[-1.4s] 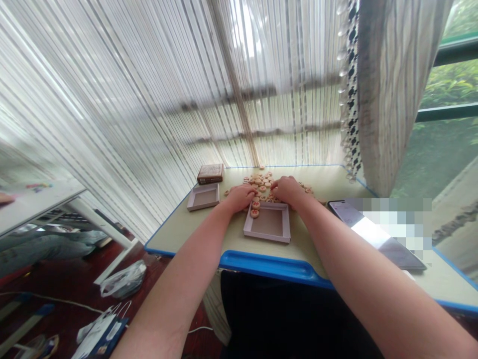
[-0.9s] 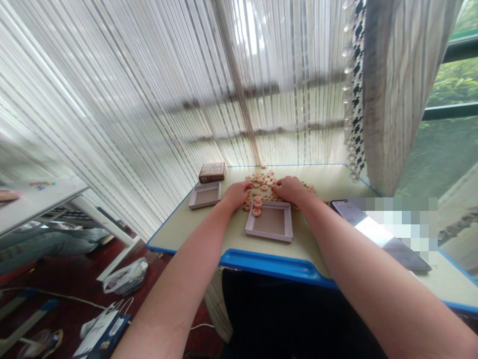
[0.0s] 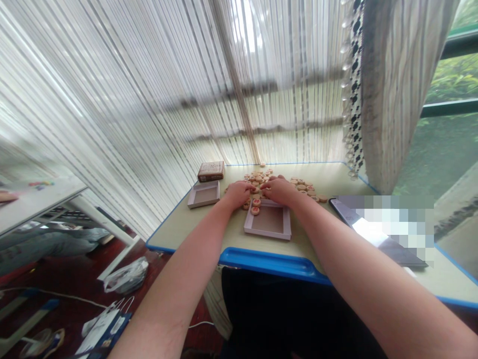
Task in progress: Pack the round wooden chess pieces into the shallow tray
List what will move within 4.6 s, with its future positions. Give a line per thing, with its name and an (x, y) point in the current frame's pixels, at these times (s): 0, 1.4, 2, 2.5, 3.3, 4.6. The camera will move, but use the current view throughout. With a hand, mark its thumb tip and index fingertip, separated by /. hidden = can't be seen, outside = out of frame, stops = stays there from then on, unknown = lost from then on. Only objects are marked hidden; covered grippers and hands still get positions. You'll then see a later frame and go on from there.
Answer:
round wooden chess piece: hidden hidden hidden hidden (269, 170) (268, 206)
left hand: (249, 190)/(256, 190) (249, 188)/(254, 187) (247, 185)/(251, 183) (250, 184)/(253, 180) (250, 179)/(251, 178) (250, 194)/(248, 195)
right hand: (263, 191)/(261, 190) (258, 193)/(260, 191) (278, 177)/(272, 172) (268, 176)/(266, 176) (270, 170)/(271, 169) (271, 213)/(266, 211)

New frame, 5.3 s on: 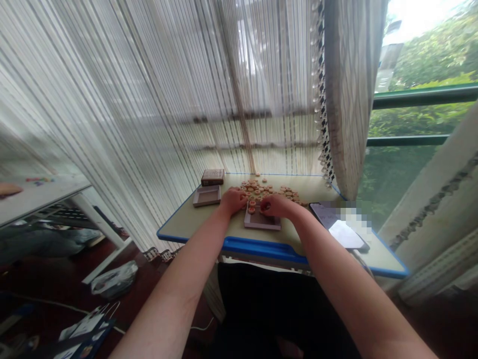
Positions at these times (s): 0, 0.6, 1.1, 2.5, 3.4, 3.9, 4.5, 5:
round wooden chess piece: (262, 207) (260, 209) (252, 206) stops
round wooden chess piece: hidden hidden hidden hidden hidden hidden (279, 191) (258, 210)
right hand: (265, 212)/(262, 211) (263, 213)/(261, 212) (254, 210)/(252, 209) (252, 210)/(250, 209) (286, 199)/(283, 195) (282, 197)/(283, 195) (276, 192)/(279, 190) (259, 211)/(262, 211)

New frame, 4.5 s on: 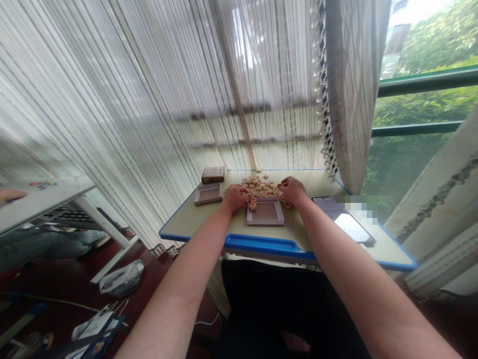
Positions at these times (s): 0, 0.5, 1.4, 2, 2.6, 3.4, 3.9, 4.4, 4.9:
round wooden chess piece: (281, 186) (260, 206) (256, 213) stops
right hand: (278, 188)/(280, 185) (261, 208)/(264, 208) (258, 216)/(260, 213) (256, 215)/(259, 213) (253, 206)/(251, 204) (276, 190)/(275, 189) (278, 192)/(281, 192) (277, 190)/(275, 187) (271, 192)/(271, 192)

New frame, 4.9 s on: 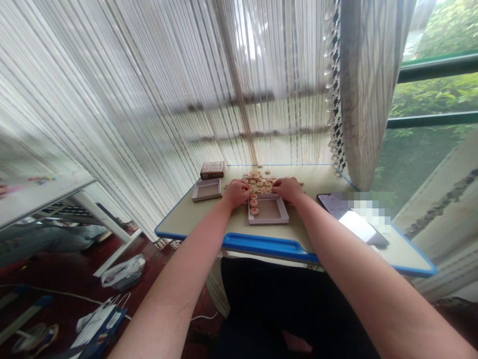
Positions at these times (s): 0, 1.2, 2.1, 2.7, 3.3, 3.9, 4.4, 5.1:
right hand: (273, 188)/(273, 188) (281, 185)/(277, 184) (294, 183)/(289, 180) (285, 187)/(287, 186) (284, 186)/(286, 185) (294, 186)/(294, 182) unknown

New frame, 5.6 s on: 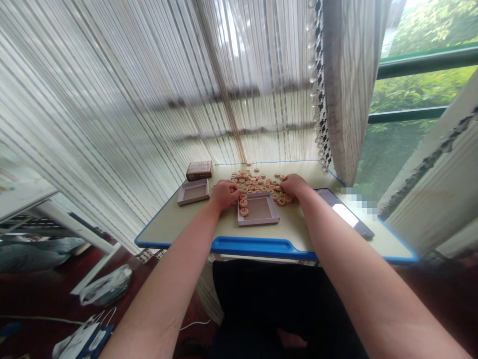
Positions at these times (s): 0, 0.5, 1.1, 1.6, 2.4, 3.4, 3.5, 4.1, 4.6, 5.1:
round wooden chess piece: hidden hidden hidden hidden hidden hidden hidden (269, 186) (255, 201) (254, 201)
left hand: (242, 190)/(239, 193) (242, 190)/(240, 192) (241, 190)/(239, 193) (241, 190)/(240, 193) (236, 187)/(236, 181) (230, 188)/(235, 187) (230, 189)/(236, 189) (228, 190)/(233, 188) (231, 192)/(239, 194) (232, 193)/(238, 194)
right hand: (282, 185)/(282, 183) (274, 180)/(272, 179) (274, 181)/(273, 180) (270, 179)/(265, 176) (262, 184)/(260, 184) (260, 185)/(258, 187) (261, 185)/(258, 186) (268, 186)/(267, 184) (258, 205)/(254, 204) (257, 206)/(252, 204)

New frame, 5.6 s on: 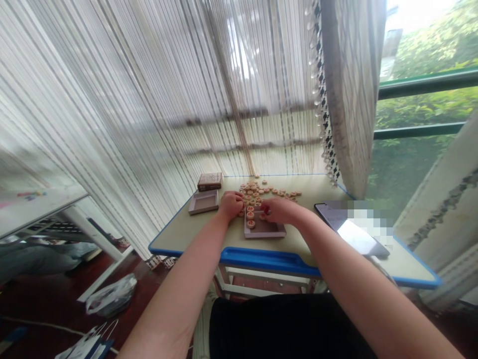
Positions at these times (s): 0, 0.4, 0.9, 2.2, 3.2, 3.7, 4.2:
round wooden chess piece: (262, 212) (258, 215) (252, 218) stops
round wooden chess piece: hidden hidden hidden hidden (247, 193) (255, 195) (258, 196)
left hand: (240, 202)/(245, 205) (240, 202)/(246, 204) (241, 201)/(244, 203) (245, 200)/(246, 196) (249, 196)/(247, 188) (256, 198)/(254, 192) (256, 198)/(256, 194)
right hand: (264, 217)/(260, 211) (259, 218)/(260, 214) (250, 224)/(251, 219) (264, 197)/(267, 199) (262, 200)/(262, 199) (259, 200)/(258, 195) (258, 201)/(260, 199)

